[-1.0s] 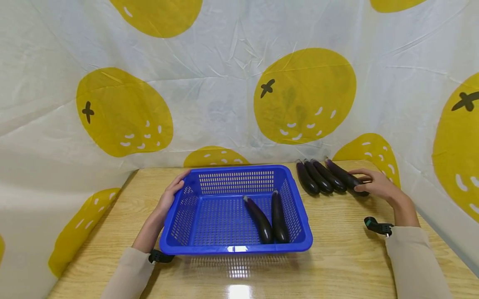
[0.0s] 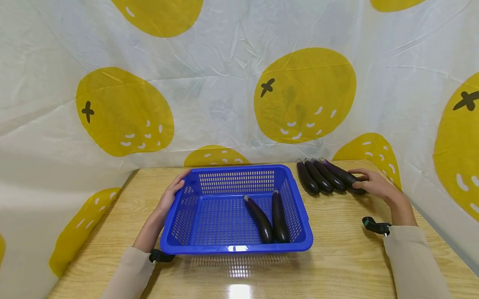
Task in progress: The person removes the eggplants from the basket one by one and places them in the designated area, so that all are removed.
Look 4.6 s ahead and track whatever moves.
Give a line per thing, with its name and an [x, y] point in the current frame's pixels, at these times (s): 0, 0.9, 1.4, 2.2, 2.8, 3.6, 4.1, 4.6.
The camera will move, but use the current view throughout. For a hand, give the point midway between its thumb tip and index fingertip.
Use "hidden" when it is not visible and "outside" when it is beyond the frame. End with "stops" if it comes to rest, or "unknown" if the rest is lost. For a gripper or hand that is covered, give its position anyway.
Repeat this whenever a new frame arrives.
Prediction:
right hand: [357, 179] [357, 179] [358, 180] [358, 167] [350, 158] [312, 151] [266, 163] [249, 188]

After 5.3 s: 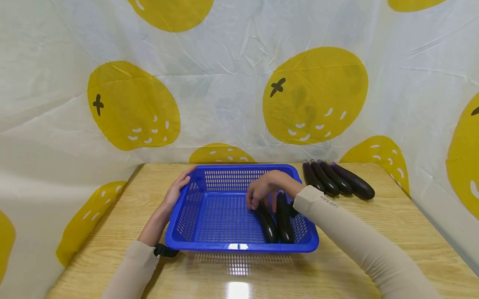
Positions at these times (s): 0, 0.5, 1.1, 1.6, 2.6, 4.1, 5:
dark purple eggplant: [265, 218] [251, 214] [249, 214] [243, 209] [238, 193] [286, 156] [325, 149]
right hand: [257, 210] [239, 208] [247, 219] [245, 217] [241, 200] [284, 165] [328, 159]

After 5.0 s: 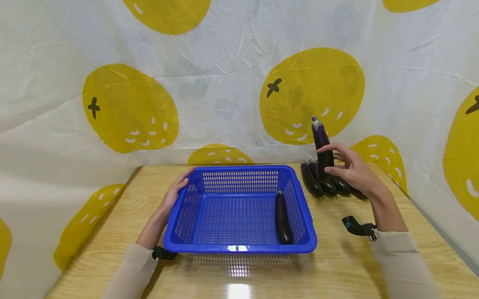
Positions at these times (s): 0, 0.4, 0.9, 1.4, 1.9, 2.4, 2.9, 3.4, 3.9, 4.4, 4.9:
dark purple eggplant: [323, 149] [337, 149] [359, 150] [380, 158] [383, 167] [384, 170] [380, 169] [368, 172] [364, 175] stops
right hand: [326, 159] [344, 154] [368, 154] [386, 164] [389, 172] [390, 178] [388, 179] [383, 181] stops

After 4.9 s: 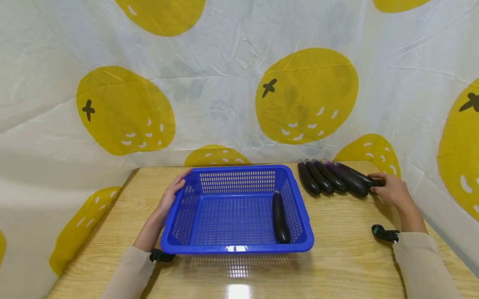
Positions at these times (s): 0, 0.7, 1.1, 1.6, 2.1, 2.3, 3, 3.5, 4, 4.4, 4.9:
dark purple eggplant: [279, 218] [279, 218] [279, 218] [279, 218] [279, 218] [279, 218] [279, 218] [279, 218] [279, 218] [279, 219] [270, 224]
right hand: [378, 183] [375, 182] [376, 182] [378, 177] [371, 160] [365, 157] [315, 157] [263, 187] [254, 206] [249, 204] [241, 203]

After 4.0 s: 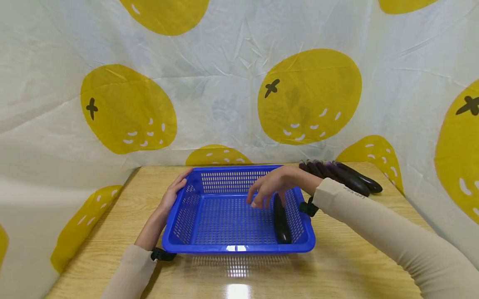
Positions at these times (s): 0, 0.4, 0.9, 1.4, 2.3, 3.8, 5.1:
dark purple eggplant: [281, 218] [280, 219] [271, 224] [273, 222] [258, 211] [241, 184] [275, 170]
right hand: [255, 206] [250, 204] [242, 203] [260, 217] [255, 217] [241, 191] [277, 175]

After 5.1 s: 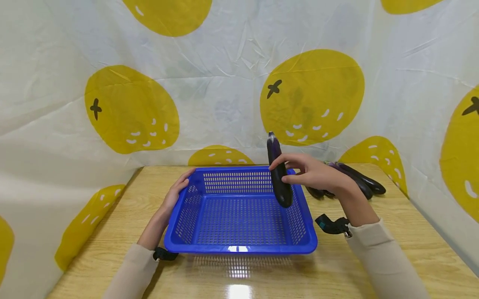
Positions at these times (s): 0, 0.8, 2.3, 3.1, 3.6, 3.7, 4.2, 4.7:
dark purple eggplant: [278, 171] [310, 174] [346, 195] [347, 209] [350, 218] [350, 218] [352, 222] [350, 223]
right hand: [280, 176] [314, 176] [344, 183] [347, 190] [348, 203] [348, 204] [349, 211] [346, 212]

